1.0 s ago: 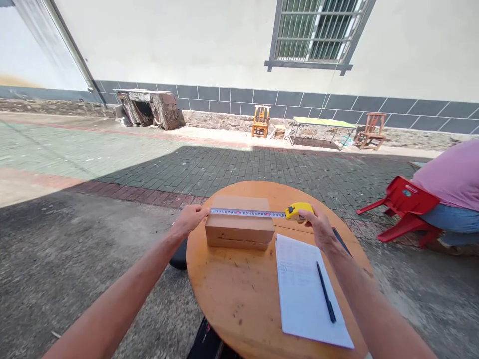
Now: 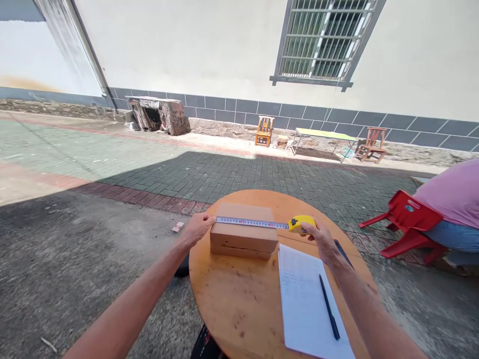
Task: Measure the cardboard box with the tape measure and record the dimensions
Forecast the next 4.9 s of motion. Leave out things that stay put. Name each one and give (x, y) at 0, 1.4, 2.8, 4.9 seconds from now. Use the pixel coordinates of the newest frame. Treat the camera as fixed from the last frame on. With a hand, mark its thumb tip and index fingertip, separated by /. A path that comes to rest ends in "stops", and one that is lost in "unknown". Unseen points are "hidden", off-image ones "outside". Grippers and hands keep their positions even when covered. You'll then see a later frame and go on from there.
brown cardboard box: (244, 231) hidden (235, 274) (235, 274)
yellow tape measure: (302, 224) hidden (312, 245) (259, 355)

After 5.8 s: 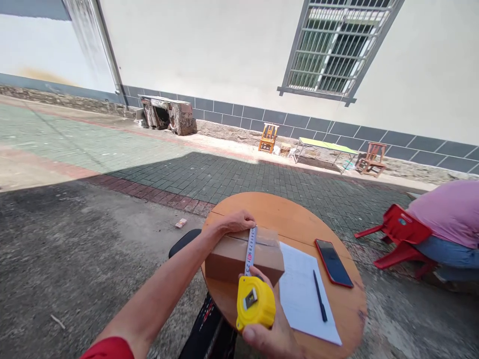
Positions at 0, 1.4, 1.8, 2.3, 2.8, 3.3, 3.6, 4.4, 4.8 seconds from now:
brown cardboard box: (243, 256) (247, 224) stops
yellow tape measure: (255, 303) (271, 259) (255, 226) (252, 230) (248, 249) (250, 246) (258, 300) (271, 319) (255, 215)
left hand: (258, 227)/(255, 225) (240, 214)/(243, 213) (235, 222)/(239, 219) (237, 224)/(251, 213) (238, 226)/(251, 222) (236, 219)/(250, 209) (231, 212)/(229, 200) (235, 298)/(243, 288) (218, 281)/(223, 269)
right hand: (251, 336)/(251, 267) (263, 275)/(263, 246) (246, 225)/(249, 224) (244, 229)/(247, 230) (238, 256)/(245, 239) (238, 254)/(246, 237) (246, 324)/(245, 279) (275, 350)/(261, 293) (253, 227)/(248, 206)

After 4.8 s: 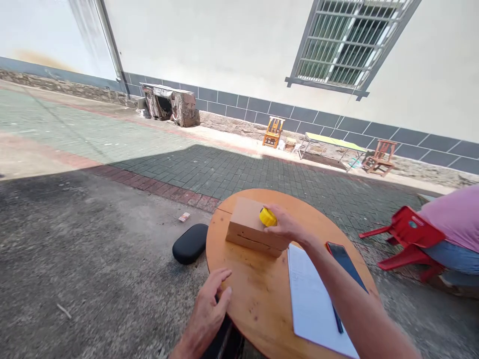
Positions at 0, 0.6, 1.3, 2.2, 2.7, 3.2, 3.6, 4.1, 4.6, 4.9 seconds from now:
brown cardboard box: (258, 226) (250, 229) stops
black pen: (337, 317) (337, 317) (343, 298) (378, 327) (353, 312) stops
left hand: (228, 288)/(233, 274) (230, 233)/(228, 224) outside/(319, 351) (318, 325)/(330, 324) (319, 319)/(326, 315) stops
right hand: (266, 230)/(260, 206) (279, 236)/(279, 226) (346, 311)/(336, 296) (359, 310)/(346, 303) (331, 296)/(326, 298) stops

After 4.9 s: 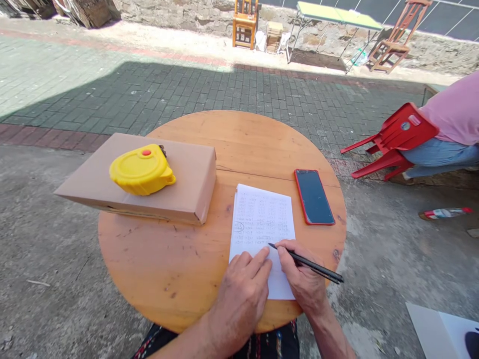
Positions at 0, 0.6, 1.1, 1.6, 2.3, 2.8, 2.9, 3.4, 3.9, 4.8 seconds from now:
black pen: (306, 262) (310, 264) (308, 262) (307, 262) (310, 263) (308, 264) (310, 263) (311, 263) (309, 263) (286, 233)
left hand: (261, 274)/(272, 267) (260, 276)/(274, 265) (260, 275)/(273, 266) (260, 275)/(273, 265) (260, 276)/(274, 266) (259, 275)/(274, 265) (260, 275)/(275, 265) (259, 275)/(274, 267) (259, 276)/(275, 268) (261, 284)/(272, 283)
right hand: (281, 246)/(275, 251) (286, 248)/(279, 249) (284, 246)/(278, 249) (283, 246)/(277, 249) (287, 246)/(280, 248) (285, 246)/(278, 249) (285, 246)/(279, 248) (289, 247)/(282, 249) (287, 246)/(281, 248) (300, 240)/(281, 223)

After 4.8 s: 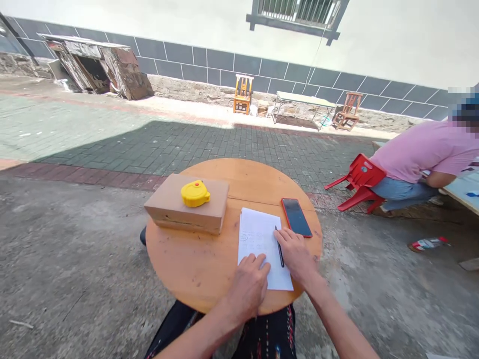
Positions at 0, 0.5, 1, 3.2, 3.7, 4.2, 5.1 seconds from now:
brown cardboard box: (188, 204) (188, 204) (189, 208) (177, 274) stops
yellow tape measure: (195, 193) (195, 193) (201, 192) hidden hidden outside (263, 227)
left hand: (262, 276)/(269, 276) (168, 254)/(177, 237) (153, 200)/(161, 193) unknown
right hand: (286, 244)/(274, 233) (243, 223)/(238, 211) (189, 196)/(202, 183) unknown

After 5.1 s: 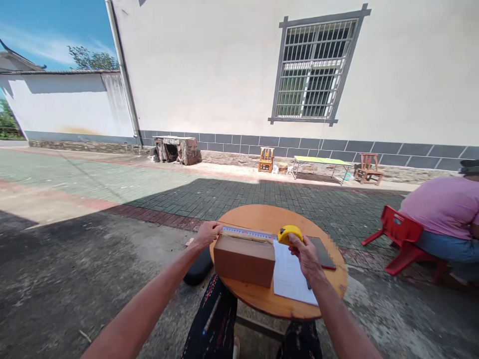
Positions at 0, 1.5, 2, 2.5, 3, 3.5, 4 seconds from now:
yellow tape measure: (290, 235) (289, 237) (289, 254) (273, 314) (261, 301) (253, 283) (251, 286)
right hand: (290, 234)/(291, 235) (288, 237)/(289, 237) (285, 259)/(286, 254) outside/(258, 279) (259, 332)/(251, 281) (247, 293)/(247, 273) (245, 297)/(245, 273)

